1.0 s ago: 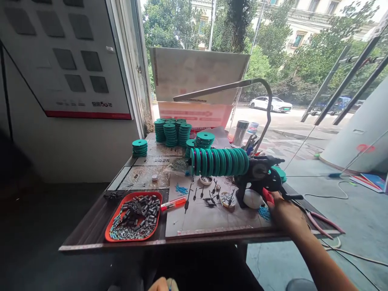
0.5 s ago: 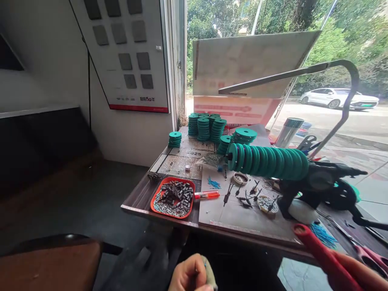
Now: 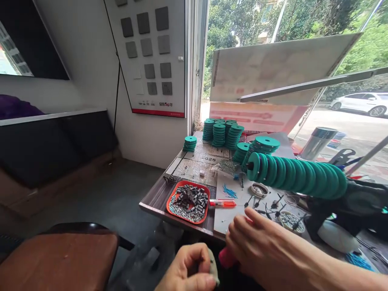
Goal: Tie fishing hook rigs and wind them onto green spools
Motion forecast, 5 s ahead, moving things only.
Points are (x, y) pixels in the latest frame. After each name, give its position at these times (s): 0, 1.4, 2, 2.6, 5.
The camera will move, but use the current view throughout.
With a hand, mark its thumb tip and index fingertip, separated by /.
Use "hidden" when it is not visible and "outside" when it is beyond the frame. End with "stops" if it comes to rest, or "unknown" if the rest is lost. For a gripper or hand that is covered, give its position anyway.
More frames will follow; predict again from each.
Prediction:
long red lighter: (229, 255) (216, 202) (242, 210) (222, 211) outside
fishing line rig with sinker: hidden hidden hidden (223, 234) (246, 272)
left hand: (221, 285)/(200, 280) (229, 223)/(221, 218) (245, 251)/(223, 243) (233, 248)/(222, 237) (242, 266)/(232, 273)
right hand: (261, 246)/(234, 241) (219, 207)/(225, 205) (237, 224)/(232, 217) (221, 214)/(216, 217) (267, 265)/(258, 272)

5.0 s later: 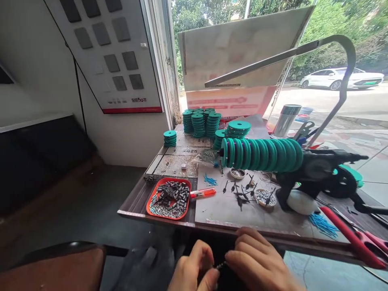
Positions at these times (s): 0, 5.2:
left hand: (217, 260)/(209, 267) (216, 270)/(216, 278)

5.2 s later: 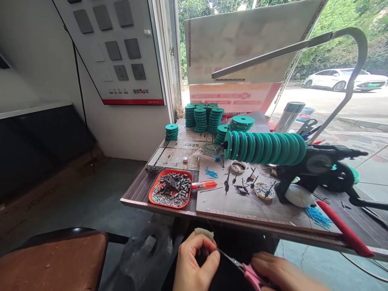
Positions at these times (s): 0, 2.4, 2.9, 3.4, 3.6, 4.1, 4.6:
fishing line rig with sinker: (213, 249) (232, 187) (235, 187) (224, 234) (223, 241) (223, 246) (223, 242)
left hand: (215, 251)/(214, 259) (226, 261)/(209, 254) (235, 186)/(235, 202) (220, 227)/(222, 243) (219, 234)/(222, 251) (220, 240)/(223, 259) (219, 252)/(220, 258)

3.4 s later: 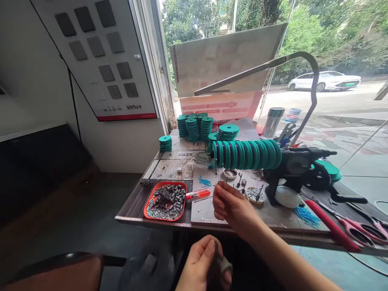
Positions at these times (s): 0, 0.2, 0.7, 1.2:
fishing line rig with sinker: (216, 245) (215, 252) (215, 257) (216, 253)
left hand: (213, 237)/(217, 254) (212, 245)/(218, 263) (213, 251)/(219, 271) (214, 264)/(217, 271)

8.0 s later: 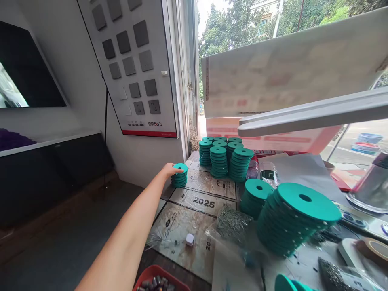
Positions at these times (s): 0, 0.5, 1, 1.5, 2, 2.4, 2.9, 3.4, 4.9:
left hand: (181, 164)/(179, 166) (184, 175)/(184, 165) unknown

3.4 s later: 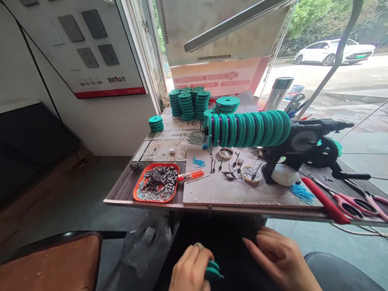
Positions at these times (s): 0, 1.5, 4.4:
green spool: (213, 271) (219, 267) (213, 230)
left hand: (194, 286)/(209, 266) (195, 275)/(214, 261) (203, 227)/(208, 208)
right hand: (246, 240)/(273, 267) (271, 273)/(260, 259) (351, 225)/(342, 247)

